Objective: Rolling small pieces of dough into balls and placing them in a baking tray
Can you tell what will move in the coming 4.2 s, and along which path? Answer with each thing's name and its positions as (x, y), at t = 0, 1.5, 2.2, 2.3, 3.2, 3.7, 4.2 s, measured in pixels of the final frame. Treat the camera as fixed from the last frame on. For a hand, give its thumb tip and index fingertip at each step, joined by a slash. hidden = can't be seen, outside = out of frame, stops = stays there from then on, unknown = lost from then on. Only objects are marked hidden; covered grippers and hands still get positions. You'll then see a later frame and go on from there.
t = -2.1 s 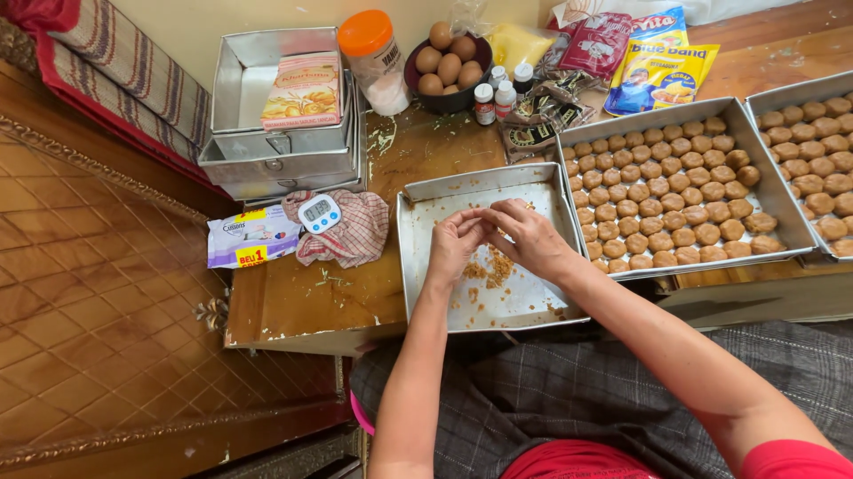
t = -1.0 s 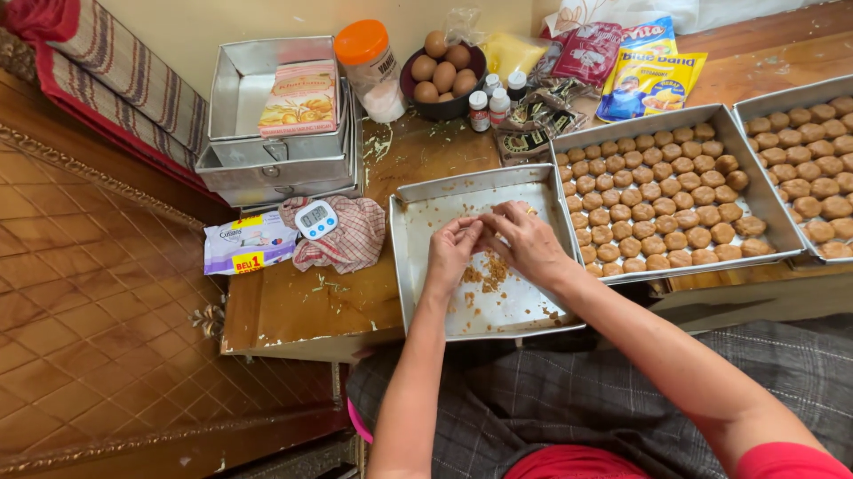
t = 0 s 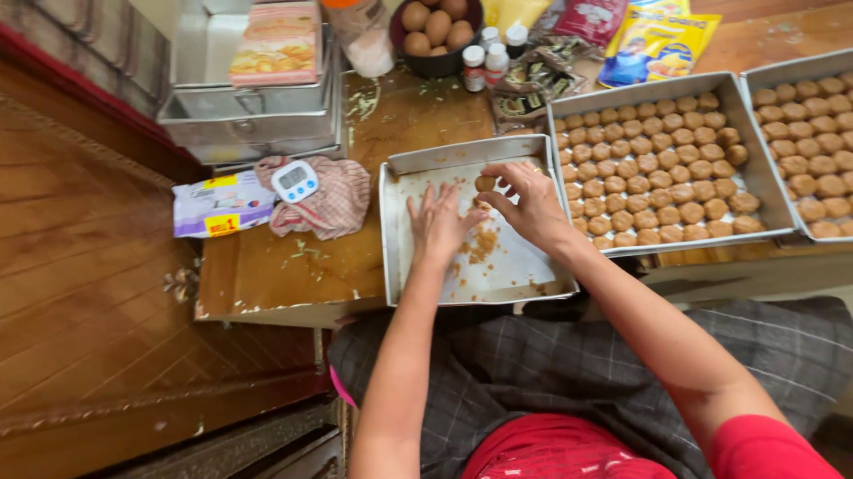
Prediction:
clump of dough crumbs: (481, 245) (481, 245) (465, 235) (475, 236) (475, 236) (469, 237) (479, 244)
left hand: (485, 211)/(459, 187) (468, 208)/(458, 200) (427, 219)/(432, 206) (427, 220)/(432, 206) (423, 214)/(431, 216) (441, 223)/(454, 233) (451, 229)/(456, 229)
right hand: (483, 192)/(484, 169) (706, 173)/(708, 168) (498, 238)/(489, 222) (493, 214)/(484, 199) (482, 195)/(471, 183) (472, 210)/(460, 195) (473, 215)/(462, 196)

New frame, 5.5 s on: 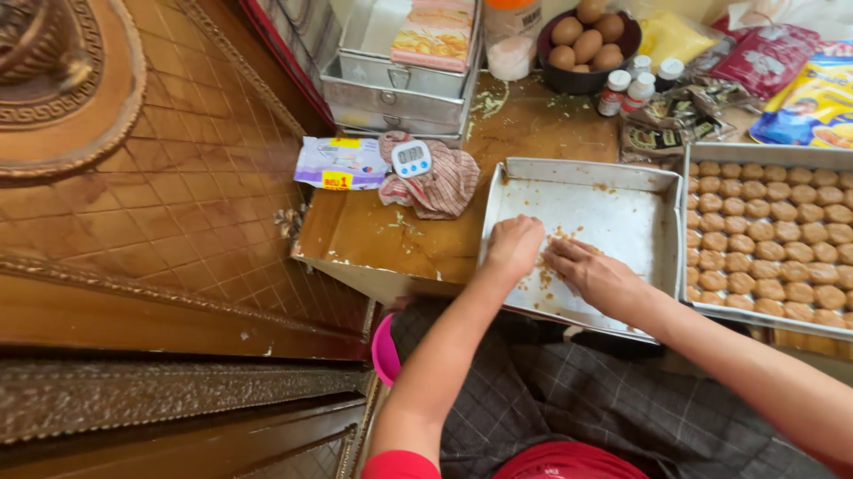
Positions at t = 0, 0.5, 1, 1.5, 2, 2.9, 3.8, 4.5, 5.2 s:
small brown dough lump: hidden hidden (569, 255) (591, 221) (579, 206) (590, 199) hidden hidden hidden
clump of dough crumbs: (550, 255) (559, 260) (567, 264) (575, 269) stops
left hand: (525, 260)/(527, 235) (537, 229)/(541, 236) (534, 227)/(540, 236) (532, 224)/(539, 233) (530, 225)/(538, 232) (533, 219)/(537, 226) (538, 205)/(531, 204) (538, 201)/(535, 198) (567, 207)/(562, 213)
right hand: (563, 275)/(548, 258) (548, 282)/(543, 271) (583, 275)/(570, 269) (595, 219)/(582, 210) (567, 198)/(563, 207) (581, 194)/(577, 183) (577, 190)/(593, 210) (581, 203)/(581, 174) (566, 224)/(573, 214)

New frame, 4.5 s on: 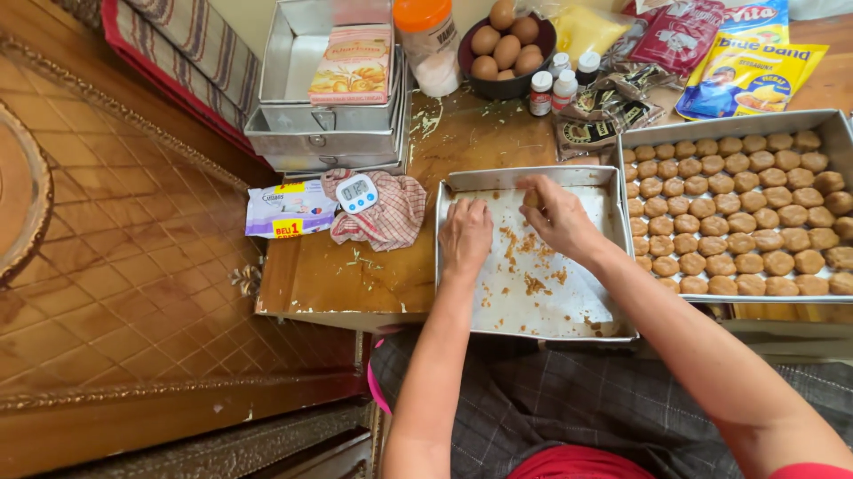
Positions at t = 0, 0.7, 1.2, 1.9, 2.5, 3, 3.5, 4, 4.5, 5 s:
left hand: (487, 215)/(484, 212) (515, 217)/(512, 224) (508, 217)/(507, 216) (518, 229)/(517, 224) (501, 220)/(506, 207) (500, 220)/(502, 214) (516, 217)/(508, 201) (525, 227)/(521, 211) (522, 225)/(522, 210) (512, 220)/(512, 210)
right hand: (525, 212)/(519, 185) (517, 234)/(522, 223) (527, 223)/(535, 226) (523, 215)/(521, 200) (523, 209)/(529, 209) (528, 215)/(528, 205) (525, 223)/(520, 216) (522, 227)/(514, 215) (529, 229)/(522, 222) (511, 237)/(516, 222)

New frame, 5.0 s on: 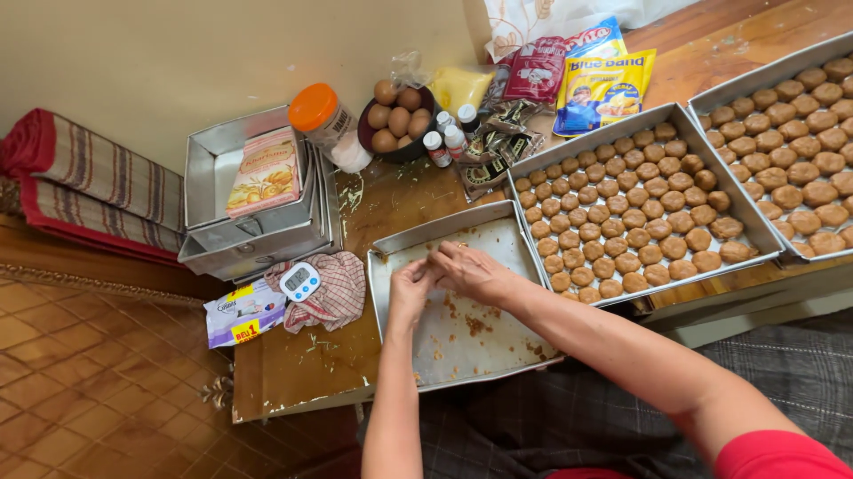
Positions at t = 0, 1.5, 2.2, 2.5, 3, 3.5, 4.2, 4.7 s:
clump of dough crumbs: (473, 321) (473, 321) (473, 321) (473, 321) (473, 321) (473, 321) (445, 285) (444, 295)
left hand: (439, 264)/(438, 254) (430, 267)/(438, 255) (423, 269)/(422, 259) (425, 270)/(424, 261) (426, 272)/(424, 265) (417, 272)/(406, 255) (432, 279)/(441, 251) (459, 312)/(440, 280)
right hand: (439, 281)/(439, 266) (444, 274)/(436, 268) (437, 270)/(452, 272) (438, 265)/(449, 266) (439, 266)/(446, 264) (467, 236)/(455, 233) (456, 277)/(449, 271) (479, 295)/(472, 284)

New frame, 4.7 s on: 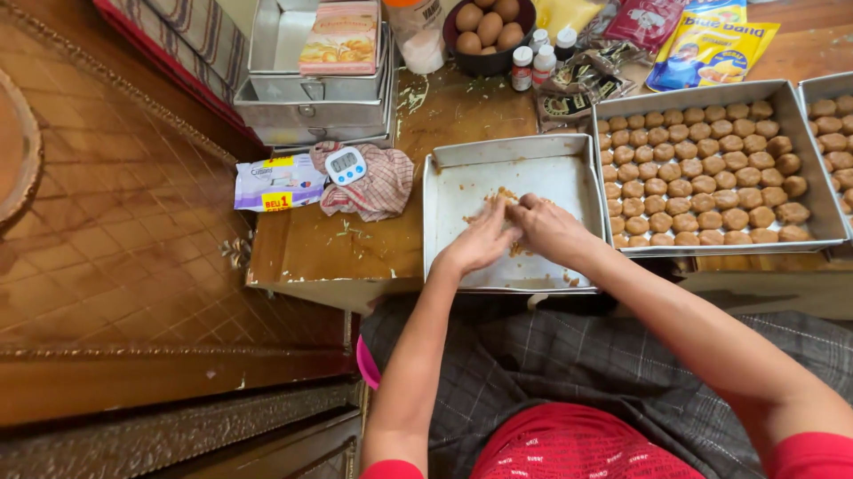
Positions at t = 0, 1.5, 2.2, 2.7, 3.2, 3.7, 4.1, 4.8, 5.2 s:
left hand: (514, 232)/(497, 200) (525, 255)/(506, 246) (506, 239)/(497, 245) (518, 261)/(493, 209) (530, 273)/(487, 199) (521, 253)/(492, 201) (504, 234)/(493, 204) (463, 213)/(470, 183) (484, 229)/(490, 207)
right hand: (523, 229)/(519, 217) (566, 279)/(563, 259) (545, 249)/(557, 246) (569, 233)/(574, 233) (530, 190)/(528, 179) (524, 183)/(516, 174) (516, 220)/(514, 217) (545, 244)/(546, 213) (520, 245)/(519, 213)

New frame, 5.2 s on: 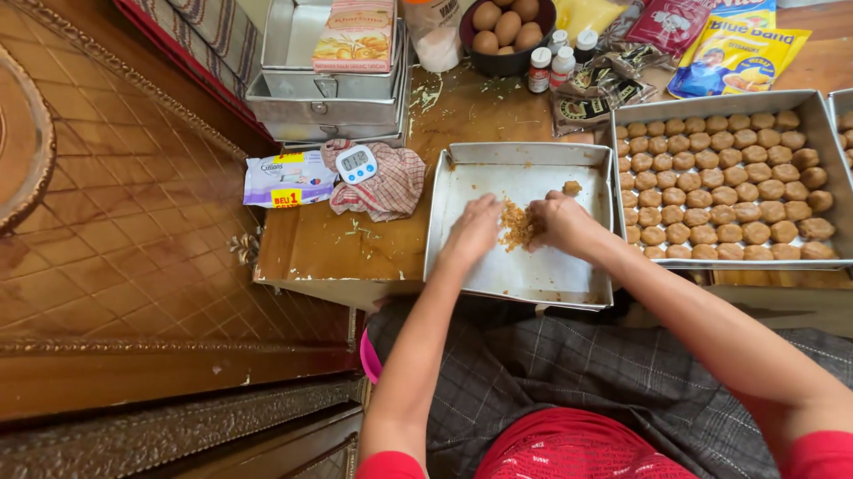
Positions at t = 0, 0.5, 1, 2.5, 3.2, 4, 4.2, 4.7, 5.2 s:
clump of dough crumbs: (516, 225) (510, 231) (512, 221) (518, 224) (526, 206) (521, 198) (517, 192) (513, 213) (509, 213)
left hand: (496, 232)/(503, 209) (481, 246)/(476, 221) (481, 246)/(477, 225) (482, 249)/(475, 212) stops
right hand: (532, 249)/(532, 216) (513, 248)/(499, 215) (515, 238)/(507, 236) (512, 245)/(506, 246) (516, 189)/(517, 210) (514, 179)/(510, 194) (509, 186)/(498, 182) (513, 198)/(505, 186) (511, 224)/(508, 225)

